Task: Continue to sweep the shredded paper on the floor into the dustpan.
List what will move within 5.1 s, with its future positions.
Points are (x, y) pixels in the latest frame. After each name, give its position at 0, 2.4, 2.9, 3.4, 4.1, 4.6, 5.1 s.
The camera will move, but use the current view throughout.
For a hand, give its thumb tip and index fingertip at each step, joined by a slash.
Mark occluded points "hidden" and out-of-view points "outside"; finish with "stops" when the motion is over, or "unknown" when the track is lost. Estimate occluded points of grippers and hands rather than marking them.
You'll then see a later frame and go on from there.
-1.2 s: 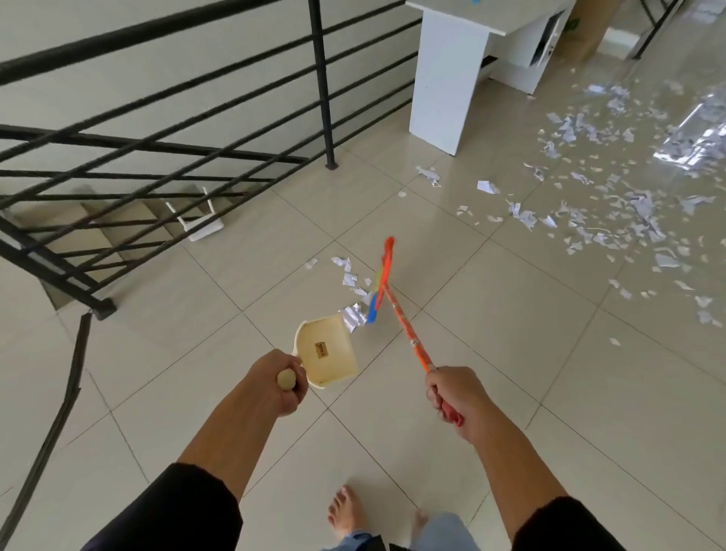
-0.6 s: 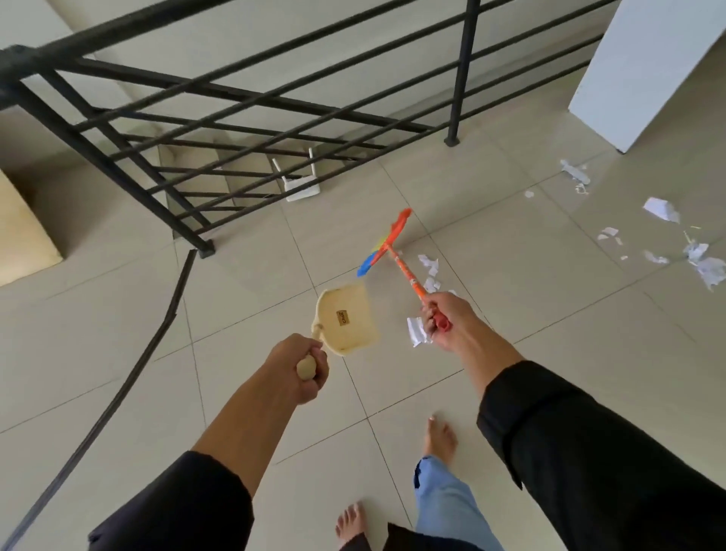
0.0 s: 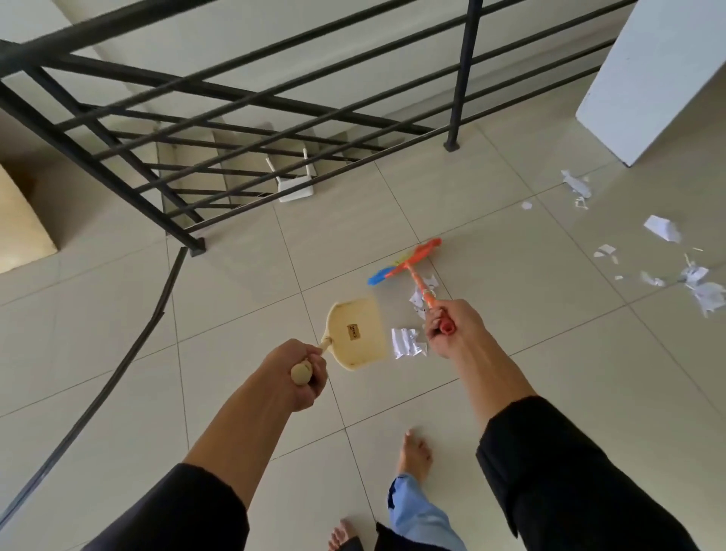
orange broom with blue and yellow bristles: (416, 278) (450, 398) (423, 413) (428, 408) (435, 372) (413, 405) (405, 415)
cream long-handled dustpan: (355, 333) hidden hidden (362, 406) (352, 417) (352, 414) (352, 411)
small bunch of shredded white paper: (413, 331) (380, 356) (369, 360) (354, 367) (337, 375) (336, 380) (335, 384)
right hand: (430, 312)/(426, 295) (513, 484)/(506, 488) (474, 491)/(466, 497) (472, 501)/(467, 507) (503, 456)/(491, 456) (522, 481)/(500, 466) (492, 483)/(483, 482)

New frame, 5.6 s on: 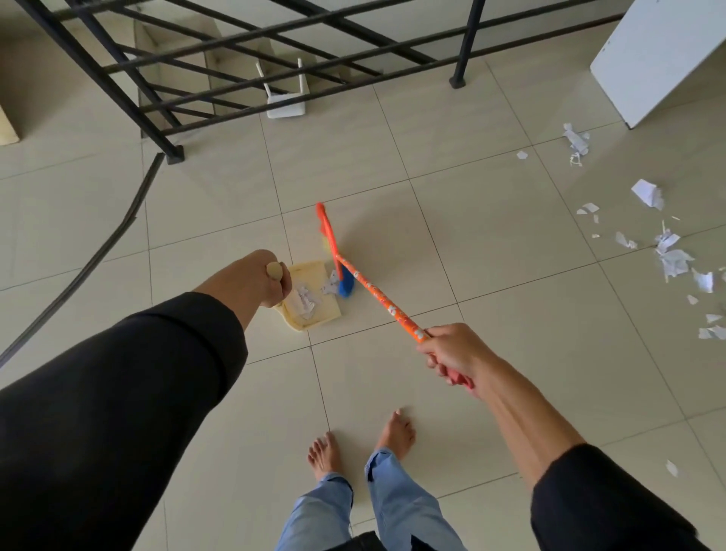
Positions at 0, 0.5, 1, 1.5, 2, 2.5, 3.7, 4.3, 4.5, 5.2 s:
orange broom with blue and yellow bristles: (365, 283) (348, 263) (309, 319) (293, 335) (302, 309) (258, 338) (157, 415) (262, 380) (295, 363) (299, 331)
cream long-handled dustpan: (297, 311) (280, 332) (263, 353) (261, 355) (249, 364) (188, 405) hidden hidden (211, 422) (232, 385)
small bunch of shredded white paper: (294, 313) (277, 335) (260, 356) (257, 359) (247, 368) (186, 413) hidden hidden (209, 429) (228, 390)
right hand: (424, 352)/(419, 355) (402, 334)/(394, 337) (399, 381)/(385, 375) (378, 391)/(370, 389) (351, 381)/(345, 381) (307, 406)/(302, 407) (204, 467)/(194, 471) (302, 423)/(297, 407) (340, 418)/(332, 421) (359, 420)/(352, 422)

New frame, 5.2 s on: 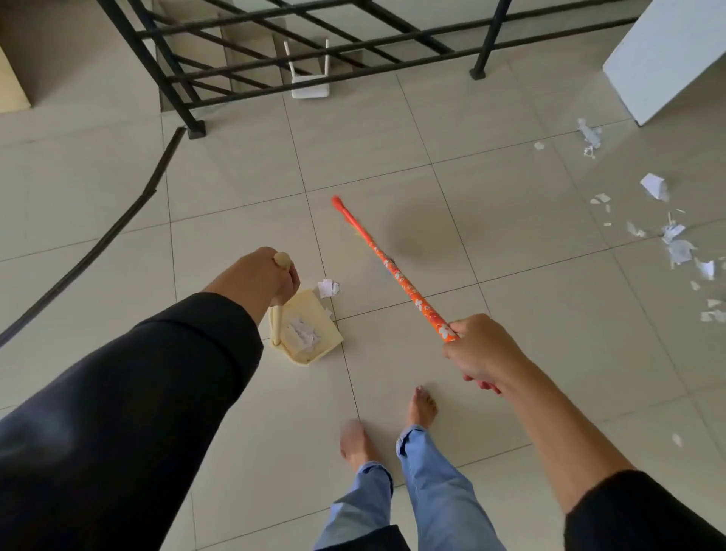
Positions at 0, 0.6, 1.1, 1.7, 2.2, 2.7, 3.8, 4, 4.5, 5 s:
orange broom with blue and yellow bristles: (392, 268) (351, 281) (338, 304) (336, 304) (332, 314) (344, 318) (376, 295) (386, 288) (379, 313) (368, 339)
cream long-handled dustpan: (306, 329) (300, 331) (295, 339) (290, 355) hidden hidden hidden hidden hidden hidden
small bunch of shredded white paper: (303, 334) (298, 337) (293, 343) (288, 360) hidden hidden hidden hidden hidden hidden
left hand: (281, 296)/(300, 280) (248, 273)/(256, 268) (250, 288)/(256, 283) (222, 316)/(226, 317) unknown
right hand: (456, 348)/(445, 351) (422, 349)/(418, 352) (420, 371)/(408, 371) (432, 367)/(418, 362) (413, 348)/(409, 351) (421, 359)/(415, 364) (445, 337)/(440, 337) (479, 340)/(473, 349) (489, 336)/(479, 341) (473, 351)/(468, 360)

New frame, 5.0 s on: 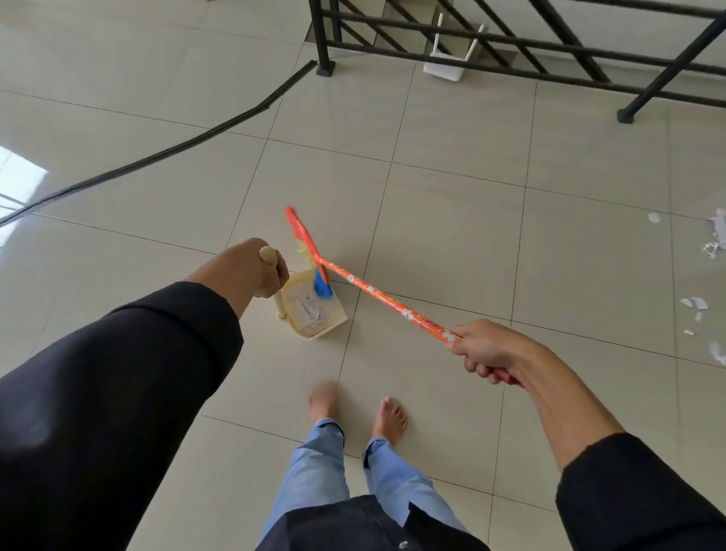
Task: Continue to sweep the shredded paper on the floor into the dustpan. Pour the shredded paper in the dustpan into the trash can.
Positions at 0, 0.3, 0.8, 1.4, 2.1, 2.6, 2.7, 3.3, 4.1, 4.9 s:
orange broom with blue and yellow bristles: (368, 289) (376, 270) (337, 271) (331, 264) (68, 312) outside outside outside hidden outside
cream long-handled dustpan: hidden hidden hidden hidden (39, 396) outside outside outside hidden outside
small bunch of shredded white paper: hidden hidden hidden hidden (223, 302) outside outside outside outside outside
right hand: (455, 346)/(447, 352) (468, 328)/(453, 328) (393, 333)/(386, 338) (390, 331)/(382, 338) (148, 388)/(147, 386) outside outside outside outside outside

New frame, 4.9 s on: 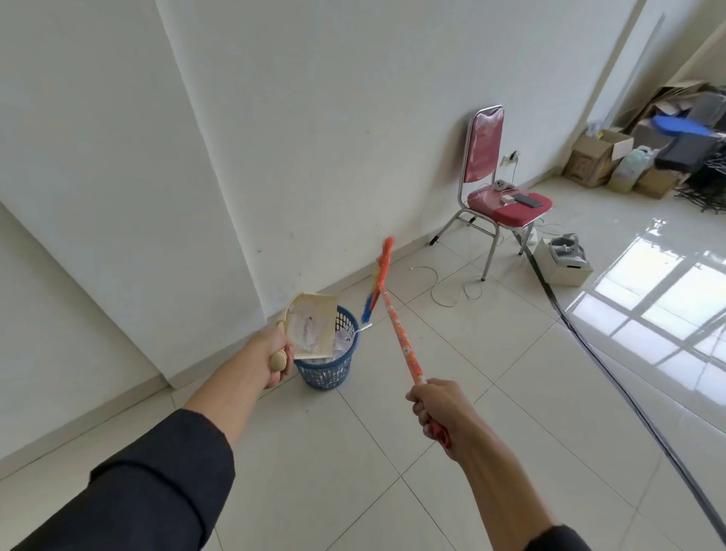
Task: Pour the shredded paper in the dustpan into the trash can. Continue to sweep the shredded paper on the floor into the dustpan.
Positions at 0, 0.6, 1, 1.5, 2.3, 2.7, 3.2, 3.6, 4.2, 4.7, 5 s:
orange broom with blue and yellow bristles: (395, 318) (400, 319) (389, 319) (381, 322) (361, 326) (250, 357) outside outside hidden hidden hidden
cream long-handled dustpan: (310, 326) (337, 314) (322, 304) (317, 294) (298, 313) (169, 350) outside hidden hidden hidden hidden
small bunch of shredded white paper: (311, 331) (328, 340) (323, 345) (323, 345) (323, 345) (323, 345) (323, 345) hidden hidden hidden hidden
left hand: (290, 352)/(294, 347) (319, 346)/(318, 345) (307, 338)/(305, 341) (284, 355)/(285, 349) (265, 384)/(269, 374) (164, 428)/(165, 423) outside unknown
right hand: (413, 401)/(409, 398) (422, 404)/(416, 403) (412, 402)/(405, 400) (403, 406)/(398, 402) (385, 417)/(379, 415) (280, 457)/(273, 457) outside outside unknown

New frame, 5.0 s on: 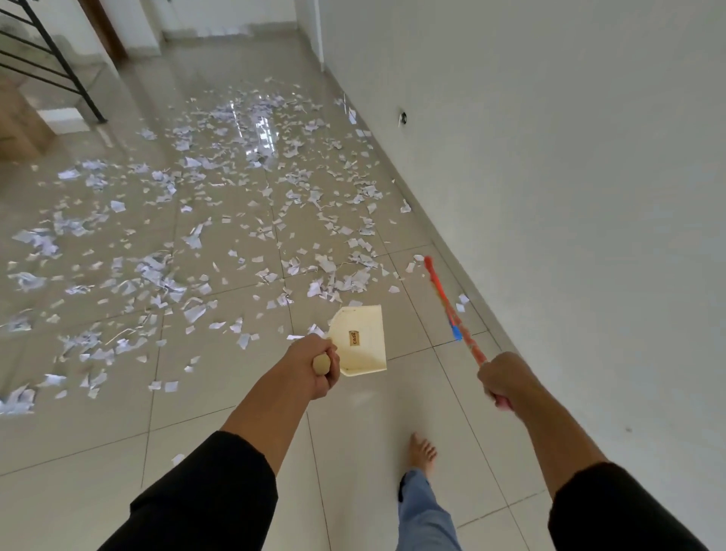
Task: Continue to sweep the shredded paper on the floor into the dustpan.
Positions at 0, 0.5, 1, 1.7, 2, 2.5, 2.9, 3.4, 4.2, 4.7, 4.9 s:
orange broom with blue and yellow bristles: (451, 314) (471, 264) (439, 252) (364, 255) (321, 244) (264, 260) (219, 280) (238, 273) (362, 243) (413, 236) (405, 258)
cream long-handled dustpan: (357, 340) (400, 259) (383, 248) (299, 261) (259, 264) (181, 295) (165, 316) (189, 311) (302, 275) (336, 272) (329, 282)
pile of shredded white paper: (346, 281) (346, 281) (346, 281) (312, 245) (288, 256) (242, 276) (242, 285) (264, 275) (342, 261) (368, 255) (364, 255)
left hand: (333, 354)/(336, 345) (378, 276)/(376, 272) (360, 262)/(358, 256) (284, 270)/(282, 266) (237, 280)/(234, 274) (170, 311)/(166, 306) (155, 326)/(151, 319) (173, 322)/(169, 318) (276, 281)/(271, 277) (304, 272)/(299, 265) (288, 276)/(289, 269)
right hand: (492, 377)/(486, 383) (518, 279)/(518, 283) (463, 272)/(459, 277) (392, 267)/(395, 271) (360, 265)/(359, 266) (309, 285)/(308, 284) (263, 291)/(255, 295) (278, 294)/(268, 295) (393, 245)/(388, 246) (443, 255)/(446, 259) (452, 267)/(457, 272)

